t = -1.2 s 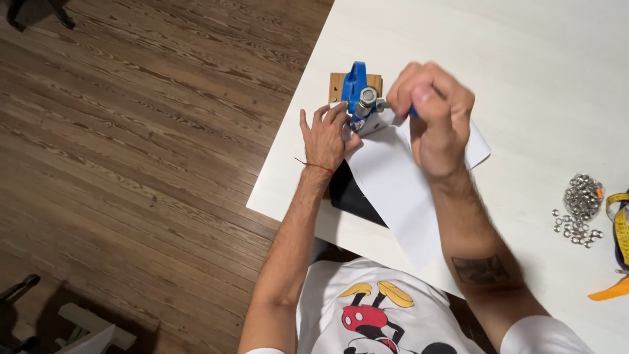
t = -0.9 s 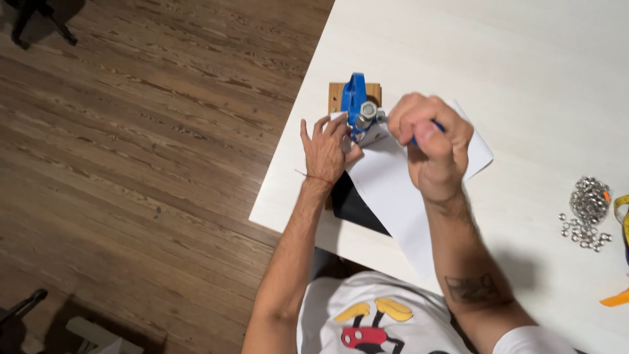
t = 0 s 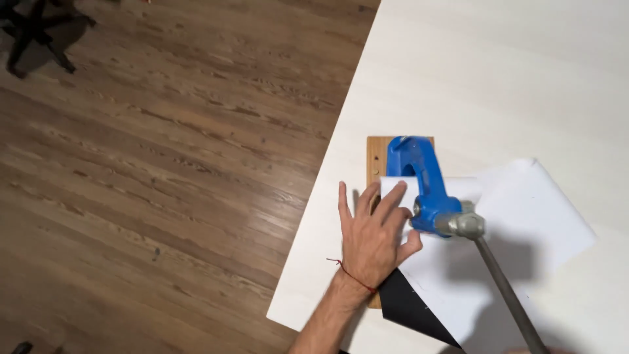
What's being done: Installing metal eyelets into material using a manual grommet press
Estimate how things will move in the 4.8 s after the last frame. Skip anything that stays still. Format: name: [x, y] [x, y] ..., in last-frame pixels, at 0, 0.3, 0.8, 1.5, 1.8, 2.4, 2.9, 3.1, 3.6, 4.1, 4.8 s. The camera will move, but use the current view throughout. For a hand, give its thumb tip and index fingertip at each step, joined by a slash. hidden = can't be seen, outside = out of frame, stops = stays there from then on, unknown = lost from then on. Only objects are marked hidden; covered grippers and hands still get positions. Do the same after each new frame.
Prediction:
grommet press lever with blue grip: hidden hidden [573, 131] [494, 117] stops
black and white fabric strip with eyelets: [462, 258] [465, 260] [451, 263] [465, 292] [556, 328] [502, 325] [495, 326] [477, 326] [494, 339] [505, 340] outside
left hand: [415, 227]/[404, 219] [420, 226]/[407, 217] [399, 231]/[379, 195] [423, 287]/[384, 223] outside [448, 348]/[431, 327] [473, 349]/[459, 329] [443, 323]/[433, 317] [466, 348]/[458, 343] [469, 343]/[437, 331] outside/[430, 313]

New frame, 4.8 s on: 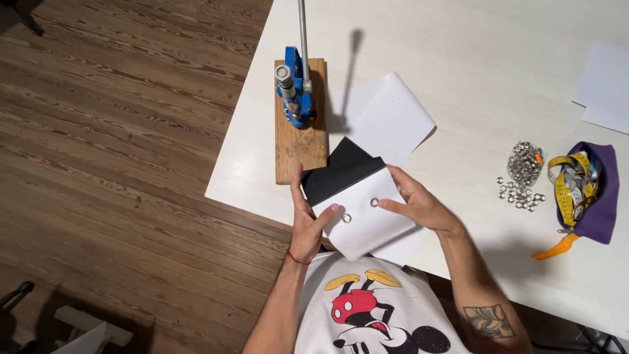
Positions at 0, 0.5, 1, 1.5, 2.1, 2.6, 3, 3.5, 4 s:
black and white fabric strip with eyelets: [359, 197] [370, 235] [383, 324] outside outside outside outside outside outside
left hand: [333, 205]/[301, 173] [332, 238]/[324, 225] outside/[346, 317] outside outside outside outside outside outside
right hand: [379, 204]/[373, 165] [398, 275]/[397, 275] [395, 321]/[377, 309] [227, 341]/[222, 326] outside outside outside outside outside

